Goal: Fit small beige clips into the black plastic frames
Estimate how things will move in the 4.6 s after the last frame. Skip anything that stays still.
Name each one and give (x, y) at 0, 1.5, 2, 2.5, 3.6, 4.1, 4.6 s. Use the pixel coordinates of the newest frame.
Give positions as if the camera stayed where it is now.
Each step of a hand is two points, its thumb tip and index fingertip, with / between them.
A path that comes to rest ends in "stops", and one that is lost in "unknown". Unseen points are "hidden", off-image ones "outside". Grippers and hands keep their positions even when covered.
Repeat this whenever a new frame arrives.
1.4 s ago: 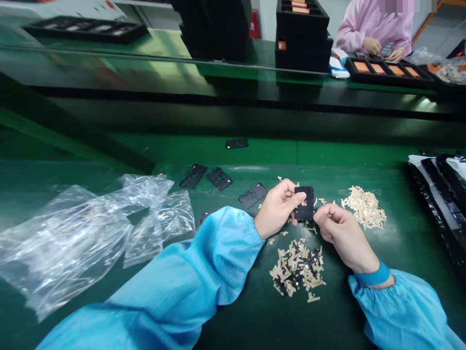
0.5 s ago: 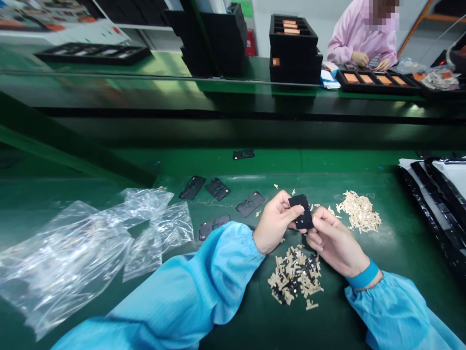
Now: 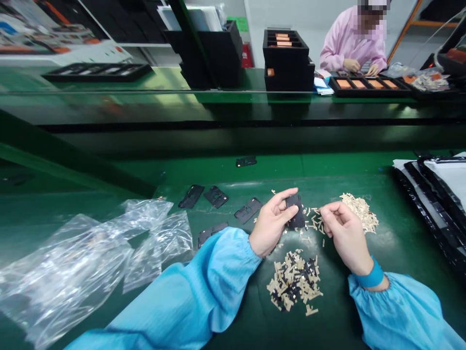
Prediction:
black plastic frame: (295, 211) (301, 219) (301, 218) (301, 217) (316, 183) (311, 140) (311, 140)
left hand: (301, 208)/(295, 191) (300, 204)/(288, 206) (299, 202)/(286, 205) (299, 202)/(288, 206) (280, 190)/(284, 197) (281, 191)/(286, 199) (310, 222)/(310, 229)
right hand: (321, 208)/(322, 216) (319, 223)/(316, 227) (318, 222)/(314, 226) (306, 231)/(306, 205) (327, 207)/(323, 205) (297, 258)/(290, 260) (308, 234)/(315, 242)

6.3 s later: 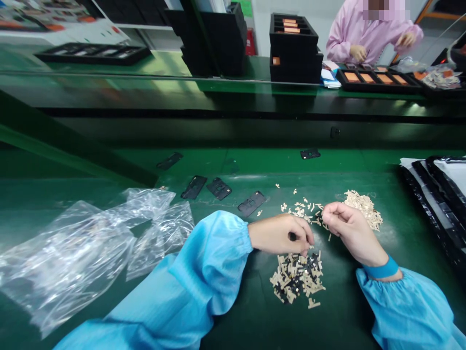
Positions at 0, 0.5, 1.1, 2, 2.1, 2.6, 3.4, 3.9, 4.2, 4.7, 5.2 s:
small beige clip: (313, 218) (312, 219) (316, 219) (310, 217) (311, 218) (311, 218) (312, 215) (313, 214) (310, 217) (309, 218) (311, 237)
left hand: (304, 246)/(305, 260) (316, 224)/(312, 219) (316, 223)/(310, 227) (311, 216)/(307, 219) (311, 216)/(307, 218) (310, 220)/(311, 224) (300, 213)/(307, 212) (308, 215)/(307, 218) (308, 217)/(307, 219) (308, 216)/(305, 216) (310, 236)/(303, 230)
right hand: (322, 214)/(324, 220) (317, 218)/(313, 224) (318, 216)/(321, 223) (312, 218)/(313, 224) (311, 219)/(313, 225) (311, 219)/(314, 226) (314, 216)/(318, 223) (319, 216)/(318, 218) (314, 221)/(310, 222) (333, 204)/(334, 215) (311, 228)/(315, 235)

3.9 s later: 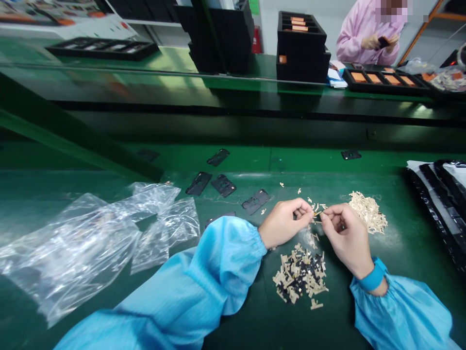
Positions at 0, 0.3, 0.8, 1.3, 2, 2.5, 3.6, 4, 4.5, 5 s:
black plastic frame: (218, 157) (218, 157) (218, 157) (218, 157) (218, 157) (250, 157) (315, 202) (310, 204) stops
small beige clip: (317, 214) (315, 217) (313, 218) (316, 237) (319, 229) (327, 216) (319, 216) (316, 219) stops
left hand: (312, 215)/(311, 218) (313, 217)/(312, 220) (313, 216)/(309, 216) (314, 236)/(308, 230) (313, 232)/(307, 220) (247, 163)/(247, 162) (317, 205)/(299, 208) (312, 207)/(298, 209) stops
right hand: (324, 216)/(323, 219) (319, 221)/(314, 222) (338, 205)/(339, 216) (316, 228)/(320, 235) (321, 236)/(326, 242) (328, 218)/(330, 225) (318, 217)/(322, 223) (315, 223)/(319, 227) stops

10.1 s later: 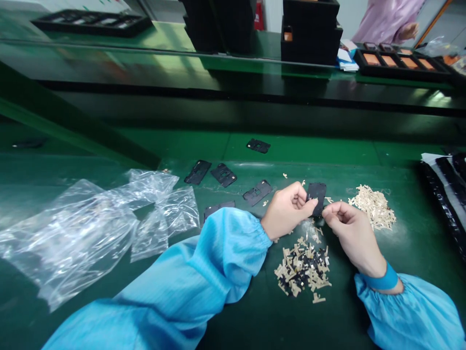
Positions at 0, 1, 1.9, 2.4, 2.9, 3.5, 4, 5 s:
black plastic frame: (316, 198) (314, 199) (315, 199) (317, 202) (307, 193) (309, 208) stops
left hand: (319, 202)/(302, 206) (320, 201)/(300, 203) (320, 199)/(302, 206) (319, 201)/(304, 209) (317, 198)/(305, 195) (315, 201)/(310, 199) stops
right hand: (322, 212)/(323, 218) (320, 212)/(326, 220) (327, 208)/(330, 222) (328, 213)/(333, 223) (338, 206)/(338, 211) (329, 208)/(331, 203) (331, 210)/(330, 210) (331, 216)/(329, 216)

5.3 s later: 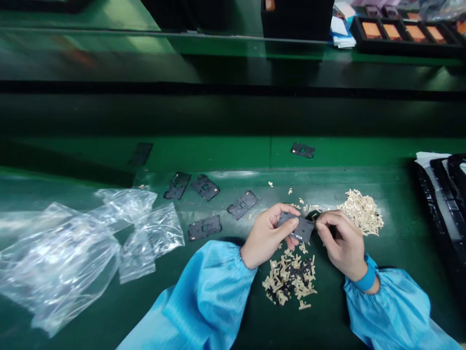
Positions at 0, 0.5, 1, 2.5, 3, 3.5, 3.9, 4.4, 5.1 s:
black plastic frame: (297, 227) (296, 225) (298, 229) (295, 223) (295, 222) (299, 224) (298, 226) (294, 221) (315, 156)
left hand: (303, 219)/(297, 217) (301, 219)/(297, 214) (304, 221)/(300, 215) (297, 216)/(294, 213) (297, 215)/(295, 212) (300, 220)/(297, 217) (302, 221)/(299, 217) (298, 215)/(295, 212) (260, 199)/(271, 199)
right hand: (321, 225)/(318, 229) (319, 228)/(316, 230) (320, 232)/(316, 231) (308, 234)/(312, 214) (307, 232)/(312, 212) (314, 229)/(316, 217) (317, 222)/(314, 225) (309, 232)/(307, 212) (312, 217)/(309, 211)

